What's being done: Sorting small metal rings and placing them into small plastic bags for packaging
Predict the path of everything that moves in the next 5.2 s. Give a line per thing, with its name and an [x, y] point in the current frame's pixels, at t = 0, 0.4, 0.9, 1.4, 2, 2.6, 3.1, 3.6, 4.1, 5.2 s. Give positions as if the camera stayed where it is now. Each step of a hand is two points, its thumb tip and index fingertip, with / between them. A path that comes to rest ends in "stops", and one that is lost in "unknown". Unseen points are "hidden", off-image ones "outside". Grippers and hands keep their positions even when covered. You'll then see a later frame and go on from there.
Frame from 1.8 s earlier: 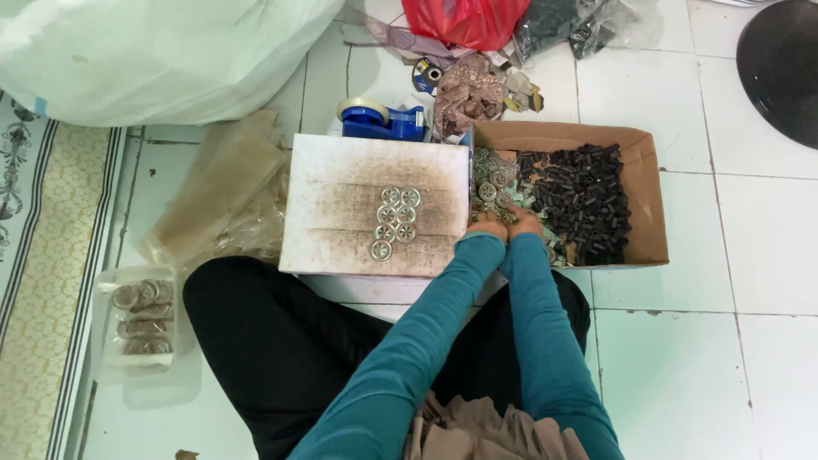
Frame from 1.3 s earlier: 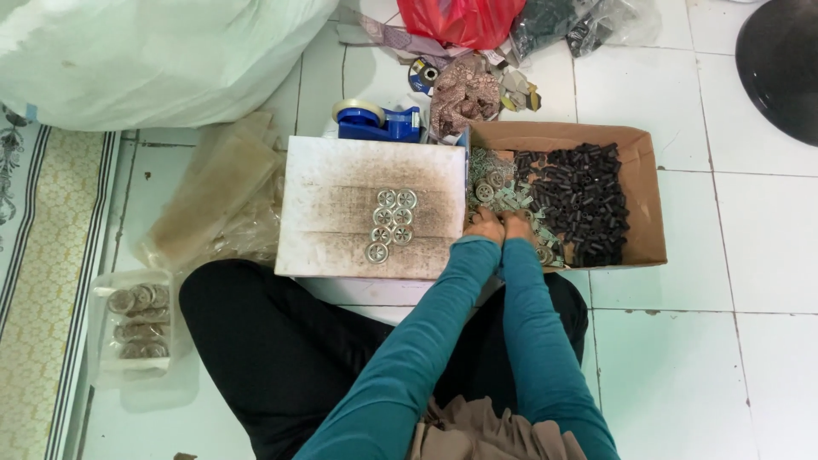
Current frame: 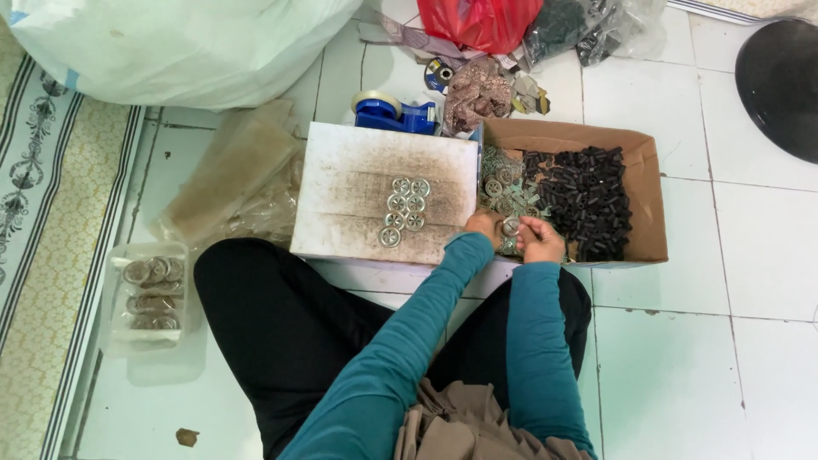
silver spoked metal ring: [510, 226] [502, 229] [415, 240] stops
brownish spoked metal ring: hidden hidden hidden hidden hidden [531, 229] [473, 204] [413, 176] hidden [412, 182]
left hand: [503, 223]/[504, 217] [495, 226]/[494, 225] [409, 245]/[398, 244] [412, 242]/[404, 237] [512, 235]/[508, 232] [521, 228]/[516, 227] [473, 203]/[471, 198] [413, 178]/[409, 175] [404, 174]/[401, 156] [271, 190]/[273, 188]
right hand: [519, 226]/[522, 219] [509, 223]/[512, 216] [421, 233]/[420, 225] [426, 231]/[430, 224] [518, 233]/[517, 226] [528, 230]/[528, 223] [480, 199]/[484, 193] [421, 176]/[425, 171] [422, 174]/[425, 171] [294, 172]/[273, 163]

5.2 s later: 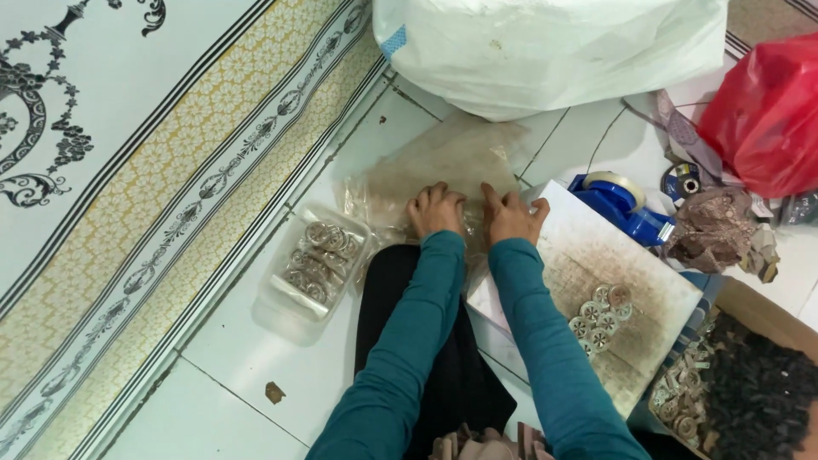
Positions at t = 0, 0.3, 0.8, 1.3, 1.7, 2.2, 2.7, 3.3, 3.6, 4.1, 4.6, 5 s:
clear plastic bag: hidden [482, 228] [495, 253] [502, 348] [572, 400] [565, 415] [580, 384] [561, 374] [564, 384] [569, 393] [563, 391] [591, 405]
silver spoked metal ring: [584, 348] [584, 348] [584, 348] [584, 348] [584, 348] [584, 348] [584, 348] [627, 382] [622, 407] hidden hidden hidden
silver spoked metal ring: [565, 337] [565, 337] [565, 337] [565, 337] [565, 337] [565, 337] [565, 337] [565, 337] [565, 337] [563, 331] [603, 408] hidden
left hand: [459, 202]/[459, 199] [476, 199]/[474, 198] [486, 235]/[485, 235] [545, 405]/[529, 402] [614, 440]/[610, 405] [546, 414]/[565, 383] [560, 375]/[583, 388] [555, 360]/[574, 343] [561, 362]/[578, 347] [555, 377]/[575, 360] [559, 367]/[576, 350] [571, 391]/[595, 371]
right hand: [500, 207]/[485, 186] [504, 201]/[500, 198] [542, 244]/[538, 239] [590, 367]/[588, 354] [590, 428]/[625, 398] [582, 432]/[587, 419] [620, 364]/[624, 351] [627, 384]/[643, 378] [610, 405]/[624, 397] [556, 336]/[568, 319] [597, 410]/[614, 401] [627, 313]/[637, 306]

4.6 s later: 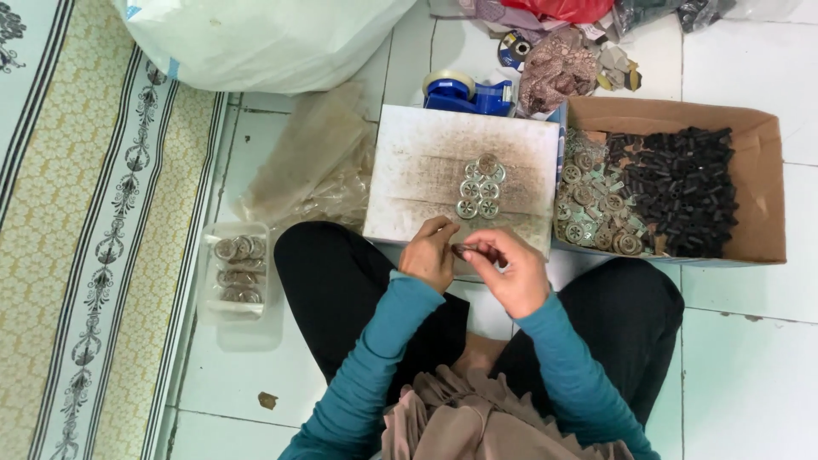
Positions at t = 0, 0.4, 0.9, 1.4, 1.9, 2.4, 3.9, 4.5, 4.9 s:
clear plastic bag: [464, 264] [466, 256] [465, 246] [456, 241] [437, 198] [455, 192] [415, 169] [432, 171] [441, 166]
brownish spoked metal ring: [487, 164] [487, 164] [489, 174] [450, 221] hidden hidden hidden hidden hidden
left hand: [448, 246]/[458, 226] [444, 254]/[456, 228] [445, 245]/[456, 216] [442, 231]/[451, 205] [422, 172]/[430, 142] [429, 179]/[441, 141] [388, 151]/[396, 123] [404, 164]/[421, 133] [411, 159]/[425, 127]
right hand: [464, 255]/[466, 239] [498, 177]/[500, 166] [490, 171]/[497, 163] [452, 228]/[453, 211] [502, 191]/[498, 179] [479, 205]/[480, 181] [428, 145]/[408, 131] [487, 175]/[499, 170] [489, 212]/[509, 207]

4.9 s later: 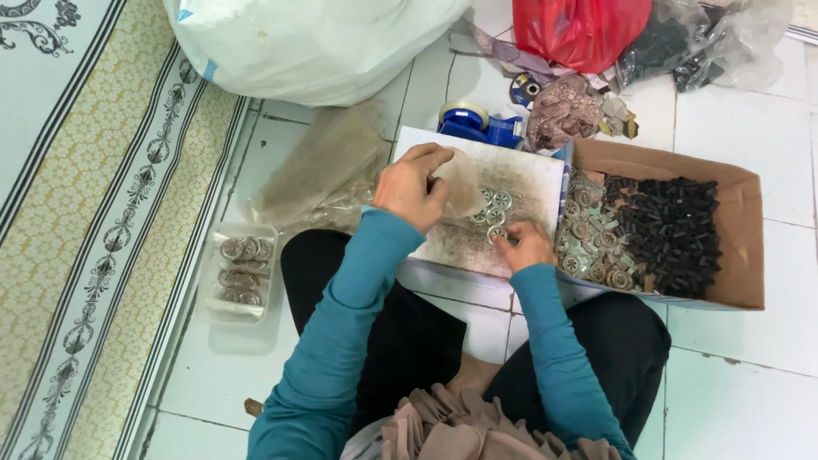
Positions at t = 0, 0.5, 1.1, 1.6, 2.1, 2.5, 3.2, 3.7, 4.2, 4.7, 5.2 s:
clear plastic bag: [461, 188] [466, 188] [440, 182] [452, 184] [447, 192] [458, 191] [473, 198] [475, 192] [463, 191] [454, 183] [454, 187]
silver spoked metal ring: [497, 234] [502, 206] hidden hidden hidden hidden hidden hidden hidden hidden hidden
silver spoked metal ring: [495, 217] [495, 217] [495, 217] [495, 217] [495, 221] [495, 223] [500, 225] [499, 226] [514, 195] hidden hidden
left hand: [435, 178]/[450, 151] [448, 176]/[461, 150] [417, 175]/[432, 142] [423, 172]/[436, 141] [425, 178]/[435, 148] [440, 185]/[448, 150] [450, 191]/[462, 157] [453, 187]/[463, 154] [444, 178]/[453, 146] [433, 175]/[441, 140] [429, 176]/[438, 141]
right hand: [493, 236]/[511, 234] [515, 208]/[532, 201] [459, 173]/[455, 141] [487, 171]/[487, 160] [496, 221]/[492, 209] [494, 226]/[496, 213] [491, 235]/[502, 218] [490, 234]/[505, 214] [516, 196]/[525, 183] [488, 173]/[487, 160] [474, 220]/[478, 205]

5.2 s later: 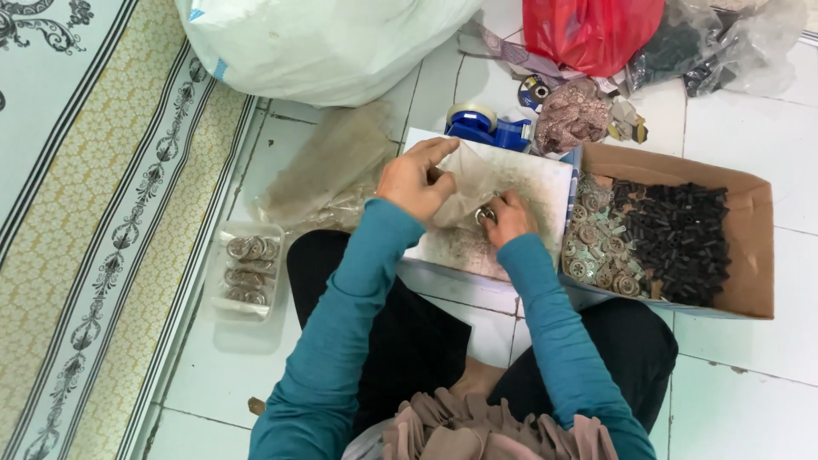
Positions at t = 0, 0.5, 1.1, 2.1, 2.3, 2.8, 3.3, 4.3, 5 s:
clear plastic bag: [468, 185] [476, 182] [471, 180] [492, 182] [476, 183] [448, 176] [485, 181] [455, 191] [489, 183]
silver spoked metal ring: [486, 215] [486, 217] [514, 161] hidden hidden hidden hidden hidden hidden
silver spoked metal ring: [510, 207] [510, 207] [510, 207] [518, 211] [529, 191] hidden hidden hidden hidden
left hand: [443, 174]/[452, 138] [453, 172]/[463, 136] [454, 165]/[463, 133] [472, 172]/[485, 131] [460, 175]/[465, 142] [422, 158]/[423, 128] [470, 169]/[481, 131] [446, 167]/[453, 129] [410, 193]/[416, 171]
right hand: [484, 219]/[488, 205] [490, 216]/[486, 213] [510, 167]/[526, 151] [511, 210]/[518, 205] [535, 190]/[546, 185] [502, 159]/[501, 149] [492, 197]/[502, 199] [456, 193]/[466, 174] [491, 176]/[500, 169]

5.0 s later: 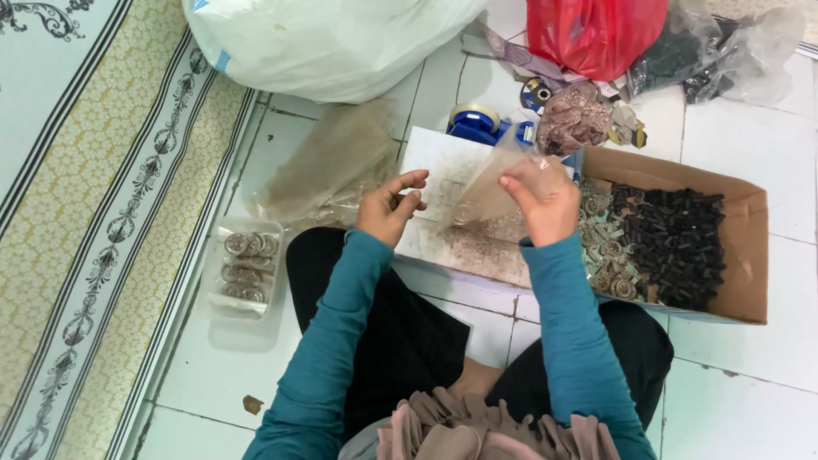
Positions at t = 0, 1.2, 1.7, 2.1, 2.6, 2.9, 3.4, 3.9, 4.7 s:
clear plastic bag: [496, 187] [494, 210] [465, 270] [486, 221] [513, 217] [527, 250] [480, 290] [503, 255] [473, 247]
left hand: [415, 195]/[422, 173] [482, 245]/[470, 221] [462, 229]/[479, 232] [478, 226]/[464, 249] [485, 269]/[483, 250] [472, 235]/[474, 215] [444, 228]/[448, 217] [491, 234]/[481, 199] [453, 226]/[453, 213]
right hand: [498, 180]/[508, 173] [491, 207]/[507, 194] [486, 257]/[490, 239] [507, 233]/[502, 246] [500, 242]/[515, 216] [516, 242]/[521, 234] [485, 305]/[478, 297] [515, 264]/[511, 257] [491, 222]/[498, 200]

